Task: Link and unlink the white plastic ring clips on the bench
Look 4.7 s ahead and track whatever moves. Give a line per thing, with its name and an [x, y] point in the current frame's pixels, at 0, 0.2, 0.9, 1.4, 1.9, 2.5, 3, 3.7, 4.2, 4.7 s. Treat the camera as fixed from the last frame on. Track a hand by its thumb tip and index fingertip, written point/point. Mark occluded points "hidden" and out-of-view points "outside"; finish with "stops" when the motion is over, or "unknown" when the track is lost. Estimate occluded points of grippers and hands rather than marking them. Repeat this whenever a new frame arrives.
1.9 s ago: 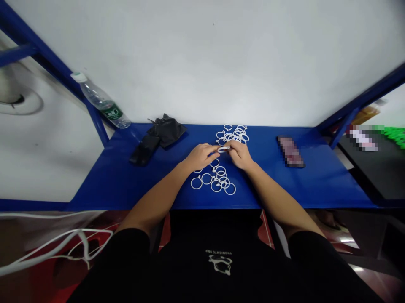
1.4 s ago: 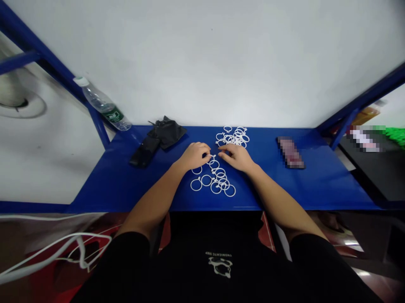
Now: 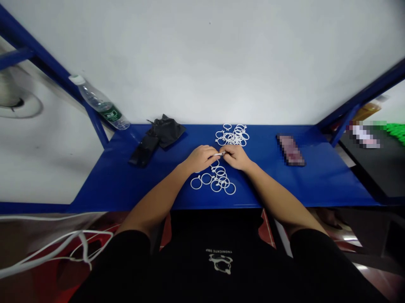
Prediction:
white plastic ring clip: [214, 163] [214, 163] [214, 159] [214, 151] [219, 145] [221, 146] hidden hidden hidden hidden
white plastic ring clip: [197, 168] [197, 168] [197, 168] [197, 168] [197, 168] [205, 157] [211, 154] [209, 154] [209, 155] [212, 150]
left hand: [219, 157]/[219, 157] [216, 157]/[218, 146] [213, 154]/[212, 155] [211, 147]/[215, 145] [211, 151]/[211, 151] [203, 154]/[205, 154] [209, 150]/[214, 149] [208, 149]/[213, 146] [204, 152]/[208, 152] [208, 147]/[211, 142]
right hand: [223, 154]/[219, 156] [231, 144]/[225, 141] [223, 150]/[219, 146] [215, 156]/[216, 156] [220, 147]/[220, 150] [221, 146]/[222, 150] [223, 146]/[219, 144] [231, 146]/[227, 151] [226, 146]/[221, 138] [216, 169]/[215, 166]

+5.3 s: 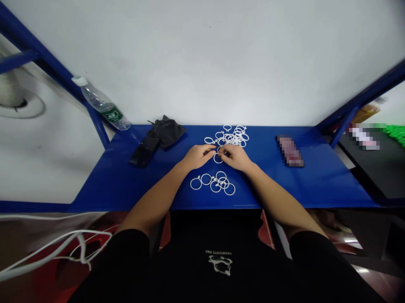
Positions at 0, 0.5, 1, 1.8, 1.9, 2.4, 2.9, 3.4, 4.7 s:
white plastic ring clip: [218, 158] [211, 148] [209, 146] [211, 149] [212, 151] [212, 147] hidden hidden hidden
white plastic ring clip: [196, 183] [196, 183] [196, 183] [196, 183] [196, 183] [196, 183] [208, 160] [214, 154] [221, 144]
white plastic ring clip: [206, 179] [206, 179] [206, 179] [206, 179] [206, 179] [206, 179] [206, 179] [206, 179] [215, 162]
left hand: [213, 152]/[216, 148] [209, 146]/[211, 144] [205, 144]/[208, 141] [206, 149]/[211, 150] [206, 150]/[211, 152] [206, 148]/[214, 142] [204, 160]/[204, 161] [213, 153]/[212, 156] [216, 160]/[218, 161]
right hand: [220, 154]/[220, 156] [213, 164]/[214, 153] [197, 193]/[189, 182] [215, 151]/[213, 145] [214, 152]/[211, 151] [216, 152]/[216, 153] [217, 150]/[216, 150] [217, 153]/[215, 155] [224, 145]/[220, 142]

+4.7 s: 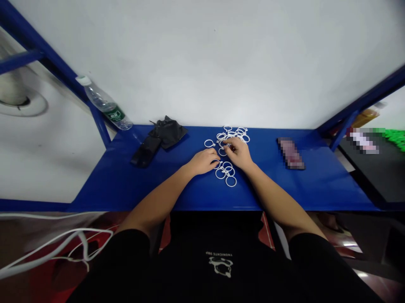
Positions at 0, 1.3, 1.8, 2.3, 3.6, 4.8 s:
white plastic ring clip: [216, 163] [224, 148] hidden hidden hidden hidden
white plastic ring clip: [226, 167] [226, 167] [221, 163] [219, 158] [219, 151] [223, 148]
white plastic ring clip: [220, 173] [220, 173] [220, 173] [220, 173] [220, 173] [215, 167]
left hand: [217, 162]/[219, 162] [222, 163]/[224, 156] [219, 166]/[217, 165] [215, 161]/[215, 160] [213, 151]/[216, 150] [214, 157]/[214, 158]
right hand: [225, 146]/[222, 143] [233, 145]/[226, 134] [226, 151]/[218, 150] [221, 155]/[216, 150] [218, 153]/[218, 157] [226, 147]/[223, 141]

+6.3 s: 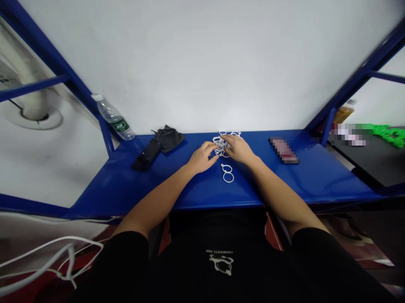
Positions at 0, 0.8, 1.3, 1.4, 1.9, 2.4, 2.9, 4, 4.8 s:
white plastic ring clip: [227, 168] [222, 161] [220, 158] [221, 158] [220, 153] hidden hidden hidden hidden
white plastic ring clip: [228, 178] [219, 169] [216, 162] [216, 161] [217, 166] [217, 166] [217, 166] [216, 152] [217, 152]
left hand: [216, 156]/[219, 148] [218, 165]/[216, 165] [216, 159]/[219, 157] [216, 158]/[220, 155] [215, 159]/[220, 151] [212, 146]/[214, 142] [208, 153]/[216, 155] [214, 154]/[210, 160] [216, 153]/[213, 159]
right hand: [225, 147]/[217, 137] [220, 160]/[220, 161] [218, 155]/[214, 151] [219, 154]/[214, 148] [220, 150]/[215, 149] [218, 150]/[215, 148] [215, 155]/[215, 158] [220, 151]/[214, 153] [219, 155]/[215, 157]

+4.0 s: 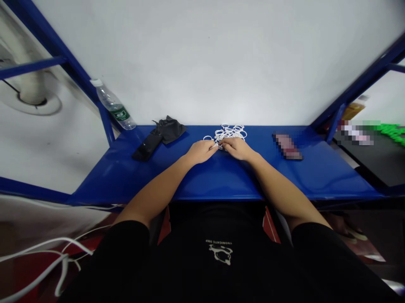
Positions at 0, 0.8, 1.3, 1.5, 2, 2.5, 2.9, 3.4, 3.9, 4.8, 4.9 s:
left hand: [217, 147]/[212, 153] [218, 146]/[215, 153] [219, 147]/[215, 154] [219, 147]/[215, 154] [220, 149]/[217, 156] [220, 147]/[218, 152] [215, 146]/[209, 136] [217, 151]/[210, 138] [217, 152]/[211, 140] [216, 142]/[217, 141] [217, 142]/[217, 142]
right hand: [223, 144]/[217, 146] [221, 148]/[217, 150] [222, 149]/[218, 151] [222, 149]/[219, 151] [223, 149]/[218, 153] [223, 146]/[217, 148] [222, 142]/[223, 129] [221, 143]/[219, 138] unknown

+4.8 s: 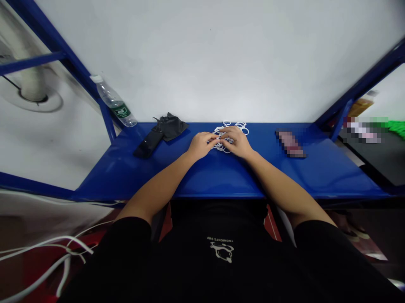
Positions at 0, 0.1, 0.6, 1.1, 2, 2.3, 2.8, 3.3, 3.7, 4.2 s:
white plastic ring clip: [217, 140] [218, 140] [219, 142] [218, 144] hidden hidden hidden [191, 145] stops
left hand: [218, 139]/[219, 138] [219, 139]/[219, 139] [218, 140]/[220, 140] [216, 140]/[218, 142] [200, 144]/[199, 144] [212, 139]/[216, 134] [216, 140]/[217, 135] [217, 140]/[219, 139] stops

